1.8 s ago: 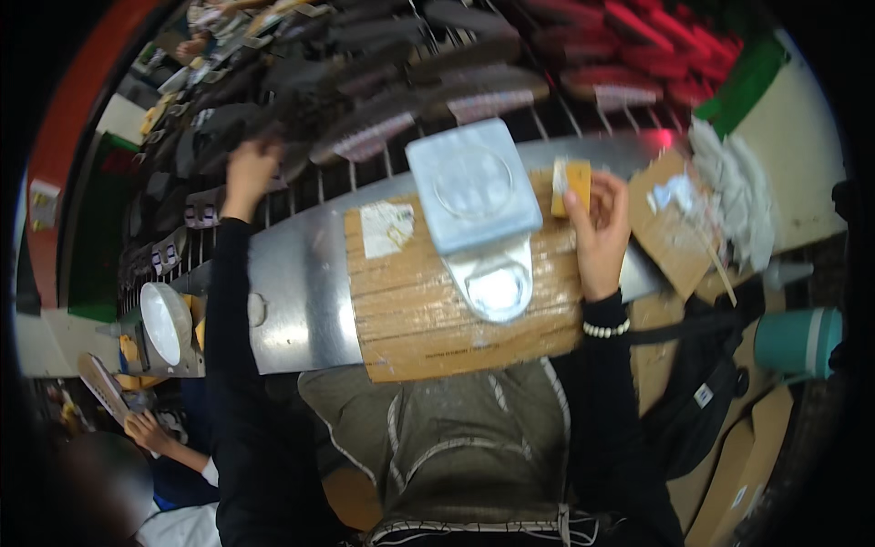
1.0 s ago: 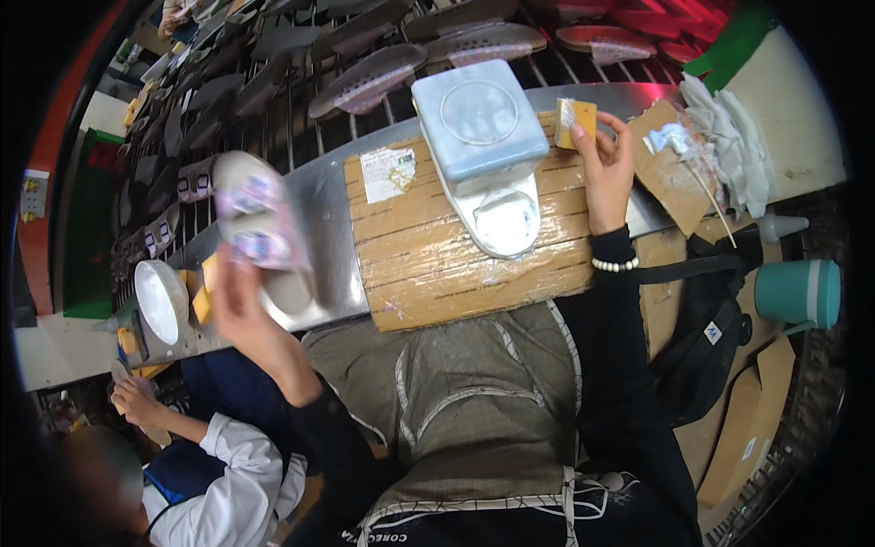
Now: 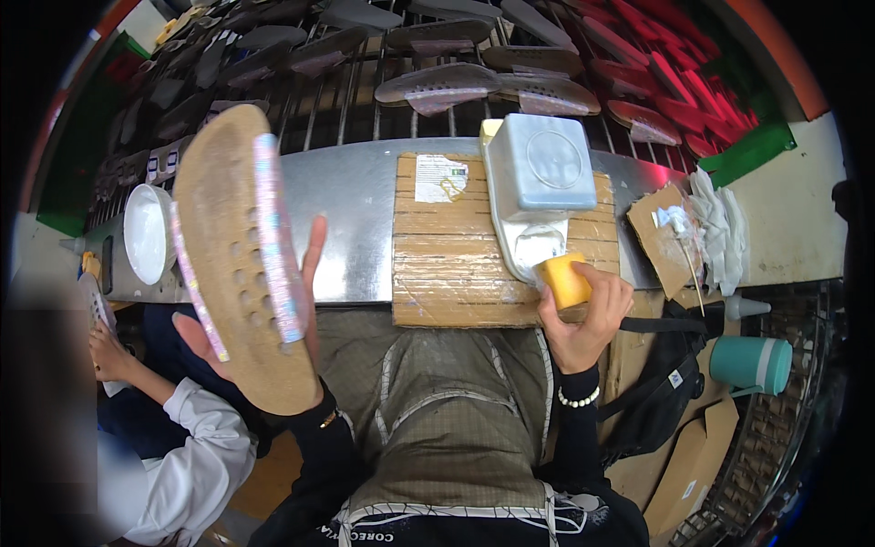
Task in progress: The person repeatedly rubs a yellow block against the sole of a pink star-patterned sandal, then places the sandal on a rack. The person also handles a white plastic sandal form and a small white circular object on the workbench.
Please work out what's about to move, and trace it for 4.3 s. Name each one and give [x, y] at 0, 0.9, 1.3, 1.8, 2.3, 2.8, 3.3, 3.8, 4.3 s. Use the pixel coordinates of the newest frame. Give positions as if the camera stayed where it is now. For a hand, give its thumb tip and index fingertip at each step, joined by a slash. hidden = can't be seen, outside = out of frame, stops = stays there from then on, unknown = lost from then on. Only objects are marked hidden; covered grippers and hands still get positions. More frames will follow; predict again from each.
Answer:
yellow sponge block: [566, 279] [538, 266] [494, 315] [429, 403] [462, 388] [413, 370] [396, 399] [403, 390] [421, 370]
pink star-patterned sandal: [246, 260] [420, 321] [425, 325] [428, 297] [388, 260] [282, 258] [247, 267] [198, 306] [219, 278]
left hand: [174, 318]/[199, 212] [314, 346]/[389, 288] [340, 341]/[422, 289] [351, 349]/[425, 297] [305, 312]/[367, 240] [212, 366]/[246, 275] [184, 355]/[221, 259] [168, 373]/[200, 246] [171, 350]/[224, 201]
right hand: [548, 288]/[576, 266] [497, 359]/[607, 241] [455, 402]/[563, 296] [438, 455]/[470, 384] [441, 480]/[471, 381] [397, 428]/[446, 343] [392, 478]/[414, 386] [385, 447]/[436, 366] [407, 403]/[434, 351]

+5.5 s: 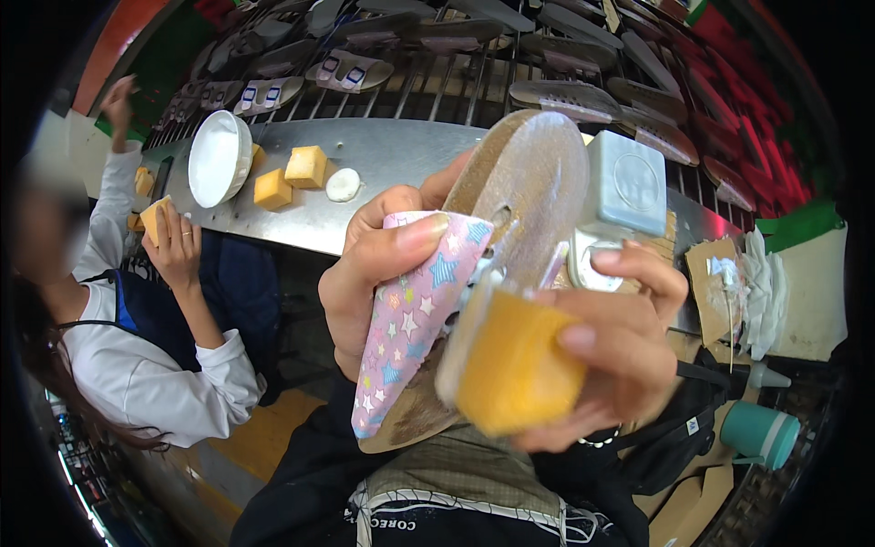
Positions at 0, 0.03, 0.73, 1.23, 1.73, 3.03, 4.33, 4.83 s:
yellow sponge block: [511, 358] [524, 372] [537, 356] [477, 411] [562, 289] [475, 306] [444, 289] [438, 323]
pink star-patterned sandal: [465, 273] [463, 275] [470, 310] [452, 286] [455, 302] [332, 225] [252, 198] [261, 163]
left hand: [403, 226]/[417, 250] [406, 229]/[419, 253] [452, 243]/[451, 278] [442, 181]/[467, 190] [455, 199]/[494, 184] [309, 129]/[334, 119] [195, 218]/[206, 224] [237, 186]/[251, 205]
right hand: [488, 415]/[577, 328] [495, 407]/[598, 318] [493, 417]/[594, 338] [470, 442]/[524, 393] [508, 397]/[618, 284] [447, 414]/[503, 301] [418, 330]/[485, 268] [419, 342]/[464, 290]

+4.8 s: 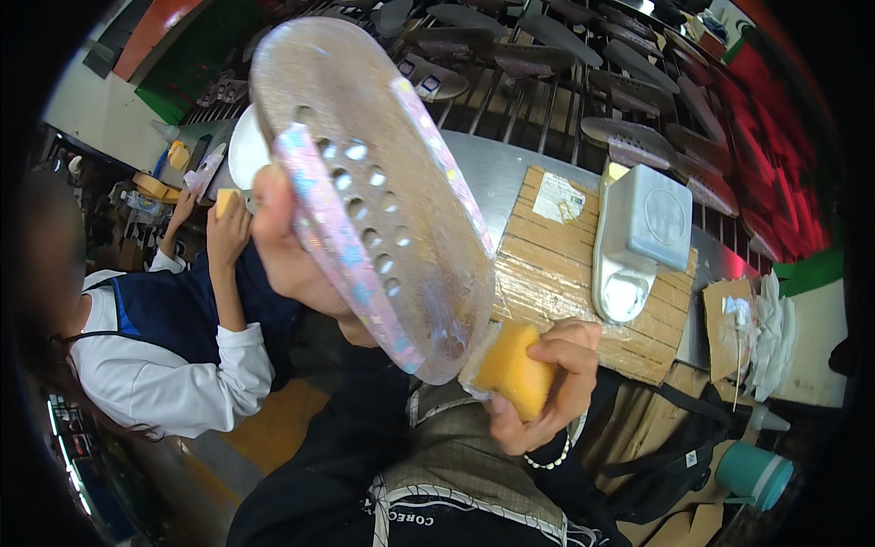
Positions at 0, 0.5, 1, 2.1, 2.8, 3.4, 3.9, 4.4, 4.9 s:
yellow sponge block: [511, 366] [490, 339] [713, 293] [699, 289] [630, 324] [635, 340] [627, 350] [643, 394] [574, 436]
pink star-patterned sandal: [376, 198] [397, 189] [486, 89] [584, 106] stops
pink star-patterned sandal: [435, 79] [435, 79] [435, 79] [397, 28] [470, 221] [408, 217] [538, 337] [539, 357] [554, 332]
left hand: [302, 196]/[317, 220] [313, 157]/[349, 128] [438, 82]/[449, 80] [381, 52]/[364, 36] [466, 290]/[457, 264] [295, 236]/[362, 161] [424, 337]/[508, 291] [470, 334]/[550, 305] [469, 339]/[543, 324]
right hand: [487, 381]/[543, 339] [486, 355]/[516, 320] [714, 306]/[717, 301] [702, 300]/[710, 296] [618, 332]/[644, 319] [644, 338]/[655, 325] [582, 406]/[653, 371] [587, 423]/[694, 383] [545, 484]/[602, 432]

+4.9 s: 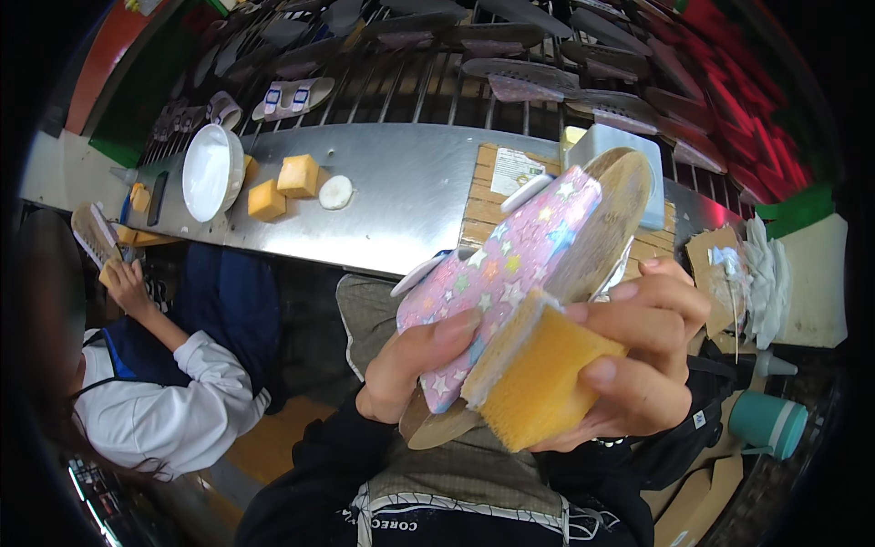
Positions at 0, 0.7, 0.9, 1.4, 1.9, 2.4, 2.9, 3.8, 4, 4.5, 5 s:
yellow sponge block: [540, 373] [520, 353] [503, 403] [454, 393] [500, 352] [534, 296] [496, 298] [619, 298] [631, 263] [561, 203] [529, 217]
pink star-patterned sandal: [520, 287] [468, 213] [449, 191] [351, 196] [307, 214] [302, 198] [372, 158] [367, 216] [419, 216] [417, 252] [432, 258]
left hand: [427, 298]/[504, 277] [344, 263]/[437, 192] [288, 261]/[375, 179] [263, 288]/[326, 192] [227, 297]/[269, 200] [229, 298]/[260, 209] [291, 196]/[336, 134] [297, 171]/[339, 148] [349, 157]/[399, 146] [417, 173]/[456, 160] [454, 163]/[507, 131]
right hand: [519, 433]/[570, 364] [477, 460]/[540, 364] [470, 450]/[509, 355] [430, 462]/[506, 367] [453, 426]/[532, 341] [492, 335]/[569, 271] [461, 335]/[524, 292] [618, 290]/[632, 280] [635, 291]/[646, 252] [530, 277]/[619, 189] [494, 280]/[577, 185]

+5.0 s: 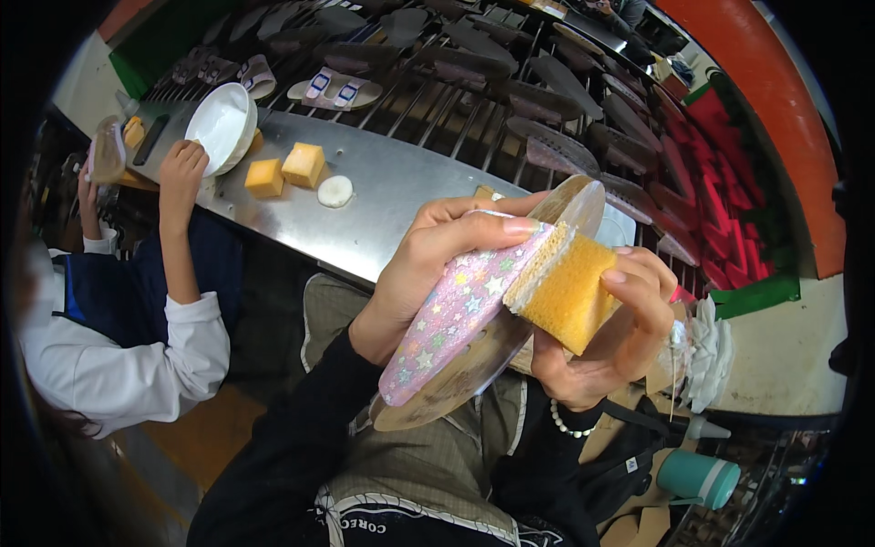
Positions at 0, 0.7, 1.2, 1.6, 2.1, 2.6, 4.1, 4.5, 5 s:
yellow sponge block: [563, 289] [463, 364] [508, 387] [500, 293] [445, 373] [496, 318] [535, 328] [637, 358] [639, 344]
pink star-patterned sandal: [479, 304] [460, 263] [443, 253] [395, 206] [321, 161] [341, 152] [344, 96] [465, 93] [481, 92]
left hand: [513, 226]/[553, 207] [492, 165]/[514, 179] [462, 143]/[494, 149] [389, 103]/[436, 82] [253, 110]/[308, 58] [202, 123]/[254, 52] [279, 110]/[307, 91] [443, 99]/[444, 108] [461, 104]/[465, 103]
right hand: [521, 331]/[606, 275] [438, 427]/[496, 350] [480, 445]/[504, 353] [462, 353]/[535, 283] [400, 427]/[484, 355] [453, 349]/[538, 310] [522, 342]/[562, 320] [633, 368]/[658, 355] [635, 350]/[653, 338]

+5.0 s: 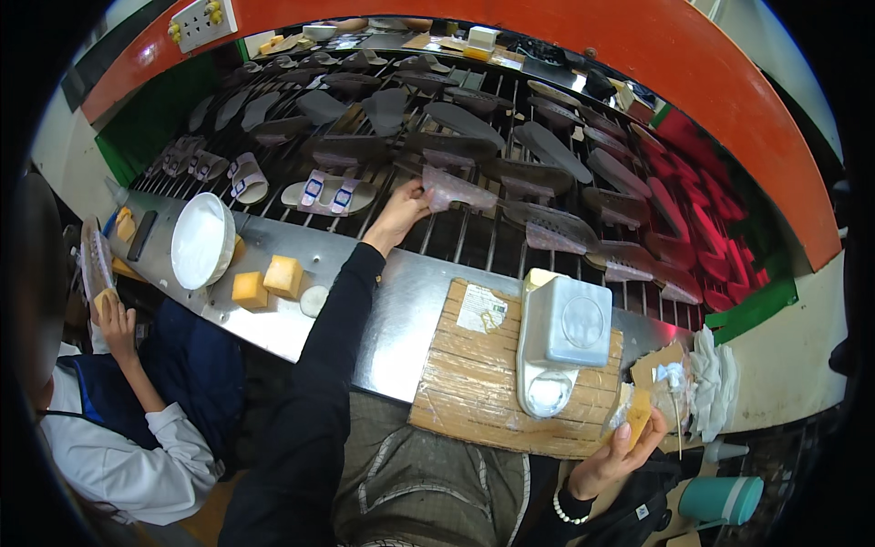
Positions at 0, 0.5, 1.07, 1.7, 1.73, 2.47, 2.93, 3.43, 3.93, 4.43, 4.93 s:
yellow sponge block: [632, 417] [646, 422] [535, 423] [560, 415] [555, 414] [527, 418] [537, 446] [510, 459] [444, 504] [448, 524] [436, 468]
pink star-patterned sandal: [448, 187] [472, 225] stops
pink star-patterned sandal: [328, 194] [329, 195] [340, 143] [405, 346] [406, 341] [461, 407] [461, 425] [468, 422] [458, 413] [436, 391] [414, 334]
left hand: [434, 195]/[438, 191] [355, 194]/[339, 171] [325, 197]/[311, 167] [400, 387]/[397, 365] [402, 379]/[398, 358] [343, 412]/[417, 389] [364, 432]/[433, 392] [408, 448]/[445, 405] [420, 438]/[459, 396] [386, 395]/[437, 355] [348, 363]/[404, 321]
right hand: [626, 427]/[646, 406] [644, 430]/[664, 415] [539, 442]/[550, 422] [545, 422]/[572, 408] [543, 423]/[570, 409] [504, 460]/[574, 416] [497, 475]/[593, 433] [460, 501]/[546, 460] [434, 530]/[472, 508] outside/[459, 498] [428, 488]/[436, 454]

